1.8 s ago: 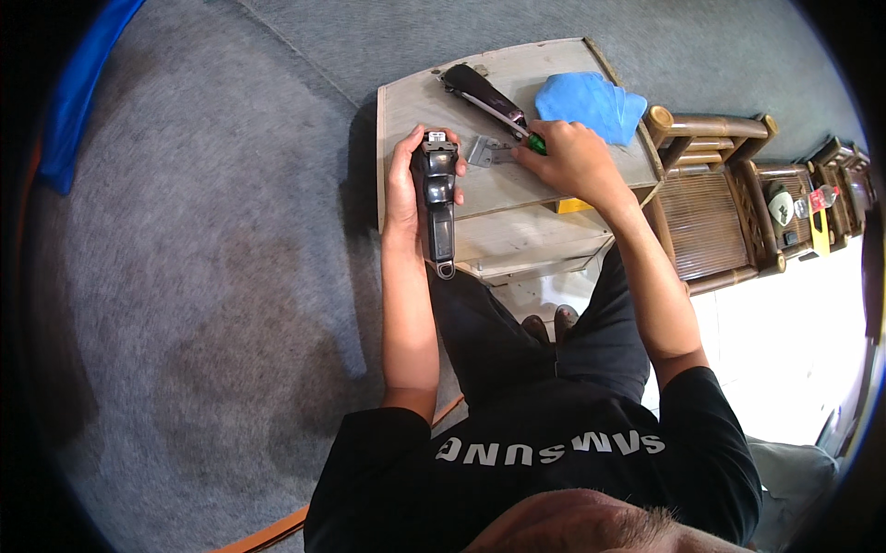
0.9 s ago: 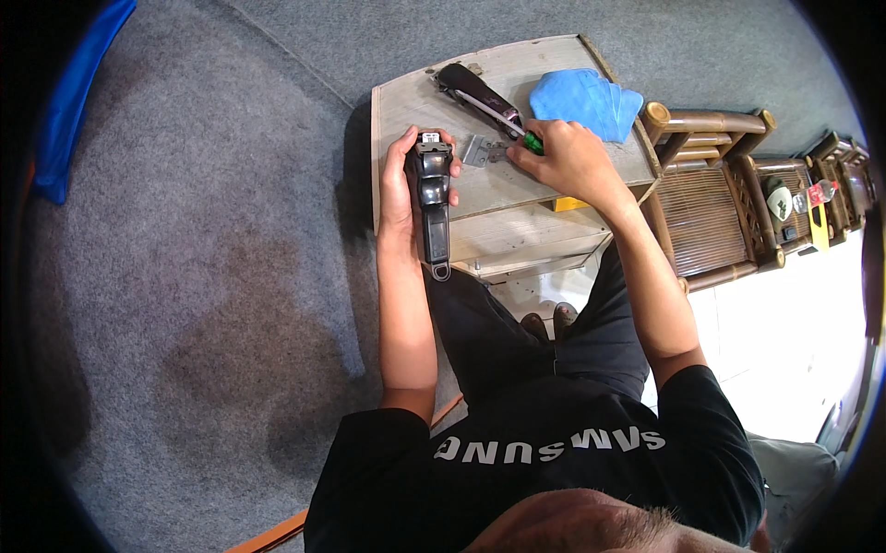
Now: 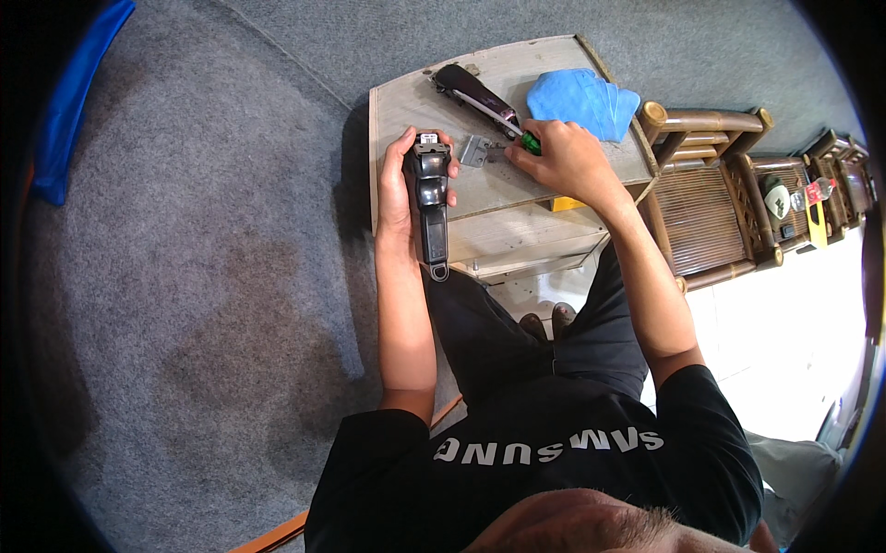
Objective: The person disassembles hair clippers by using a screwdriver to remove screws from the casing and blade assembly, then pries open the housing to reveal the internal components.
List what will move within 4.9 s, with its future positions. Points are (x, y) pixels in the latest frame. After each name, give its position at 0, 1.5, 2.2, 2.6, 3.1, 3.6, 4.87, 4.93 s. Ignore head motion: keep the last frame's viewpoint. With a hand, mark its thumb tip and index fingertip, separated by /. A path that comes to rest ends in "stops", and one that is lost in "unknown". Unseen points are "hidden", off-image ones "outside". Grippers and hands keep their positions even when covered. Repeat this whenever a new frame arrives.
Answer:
black hair clipper: (432, 199) (415, 191) (415, 201) (424, 203) (430, 208) stops
green-handled screwdriver: (521, 133) (525, 134) (520, 156) (529, 158) stops
right hand: (512, 155)/(523, 143) (540, 158)/(524, 139) (533, 167)/(514, 159) (538, 169)/(519, 159) (538, 160)/(515, 157) (535, 153)/(519, 152) (541, 166)/(533, 138) (541, 166)/(534, 136)

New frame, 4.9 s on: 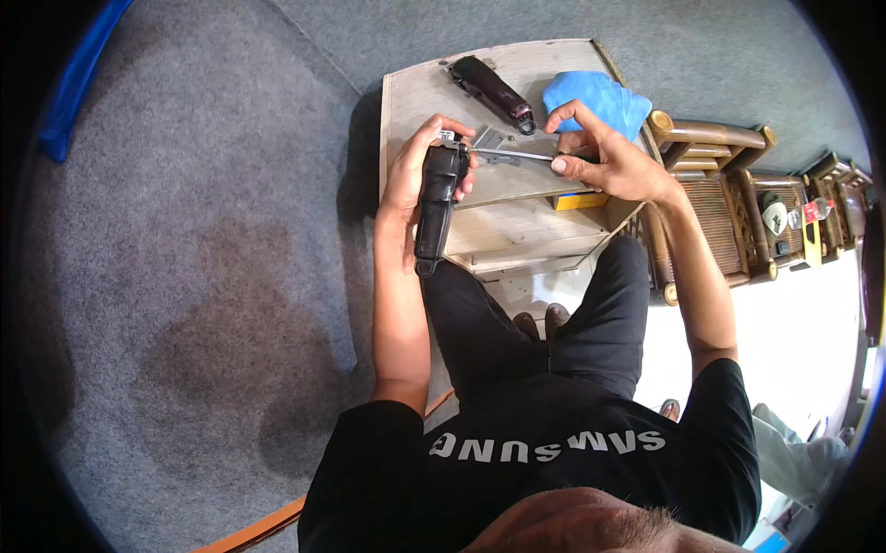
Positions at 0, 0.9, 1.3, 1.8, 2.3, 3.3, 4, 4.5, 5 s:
right hand: (553, 162)/(547, 133) (556, 166)/(553, 135) (554, 168)/(547, 134) (551, 165)/(541, 127) (547, 165)/(535, 119) (555, 165)/(538, 116) (557, 164)/(544, 116) stops

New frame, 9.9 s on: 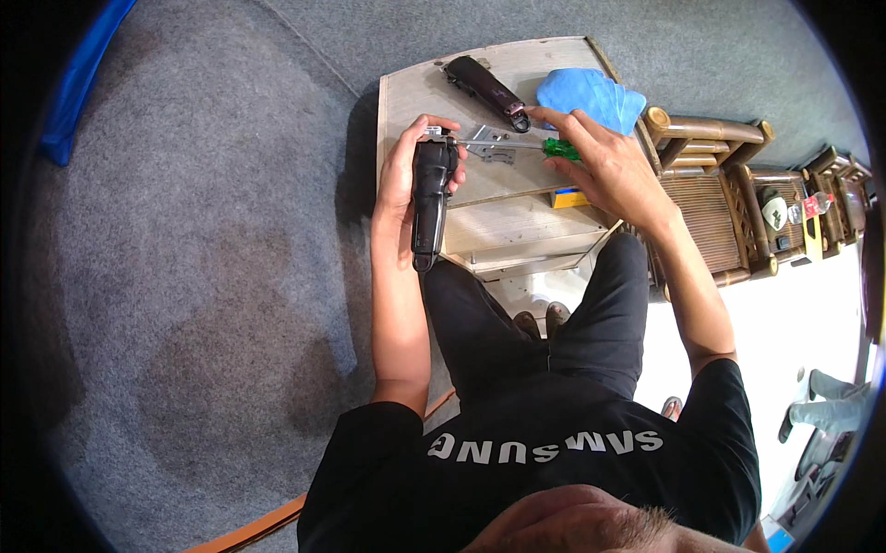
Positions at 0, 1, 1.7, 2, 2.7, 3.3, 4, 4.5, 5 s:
left hand: (422, 117)/(455, 129) (415, 107)/(452, 121) (417, 110)/(448, 121) stops
right hand: (560, 163)/(536, 112) (548, 148)/(534, 100) (546, 146)/(534, 99) (544, 157)/(529, 103) (545, 155)/(531, 102) (545, 156)/(530, 99) (546, 141)/(532, 123) (541, 151)/(525, 135) (538, 157)/(528, 134)

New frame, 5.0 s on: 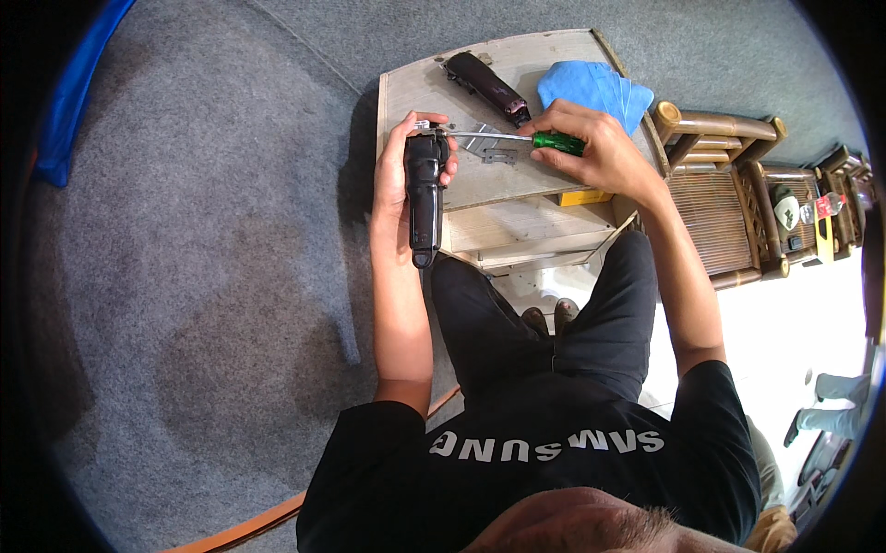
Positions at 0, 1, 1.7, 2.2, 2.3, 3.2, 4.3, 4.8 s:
right hand: (540, 156)/(530, 132) (542, 155)/(526, 114) (539, 150)/(528, 112) (540, 150)/(527, 112) (541, 150)/(528, 113) (549, 154)/(548, 131) stops

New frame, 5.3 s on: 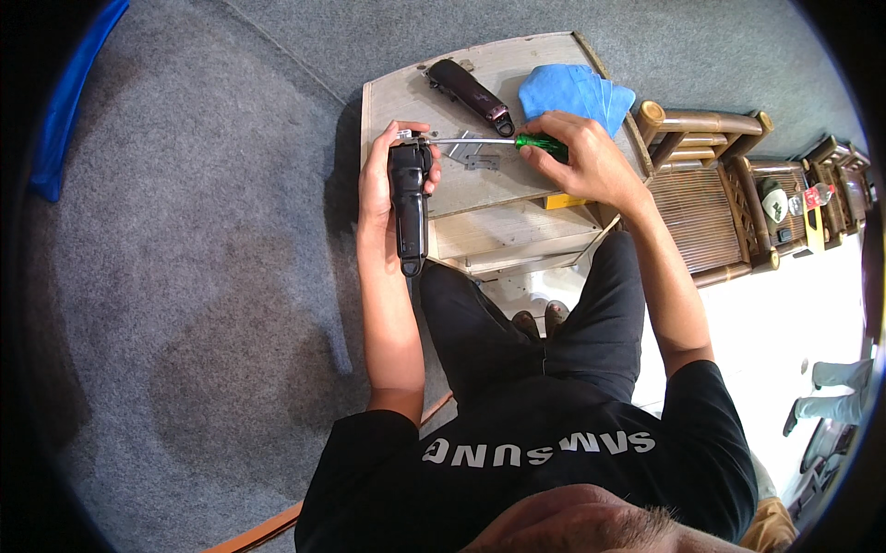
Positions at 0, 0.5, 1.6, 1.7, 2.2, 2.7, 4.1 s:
black hair clipper: (410, 199) (410, 199) (391, 171) (390, 172) (392, 174) (395, 177) (404, 189)
left hand: (393, 125)/(426, 130) (390, 124)/(425, 129) (402, 100)/(427, 114) (401, 101)/(427, 115) (396, 105)/(424, 119) (399, 107)/(425, 120) (395, 114)/(423, 124)

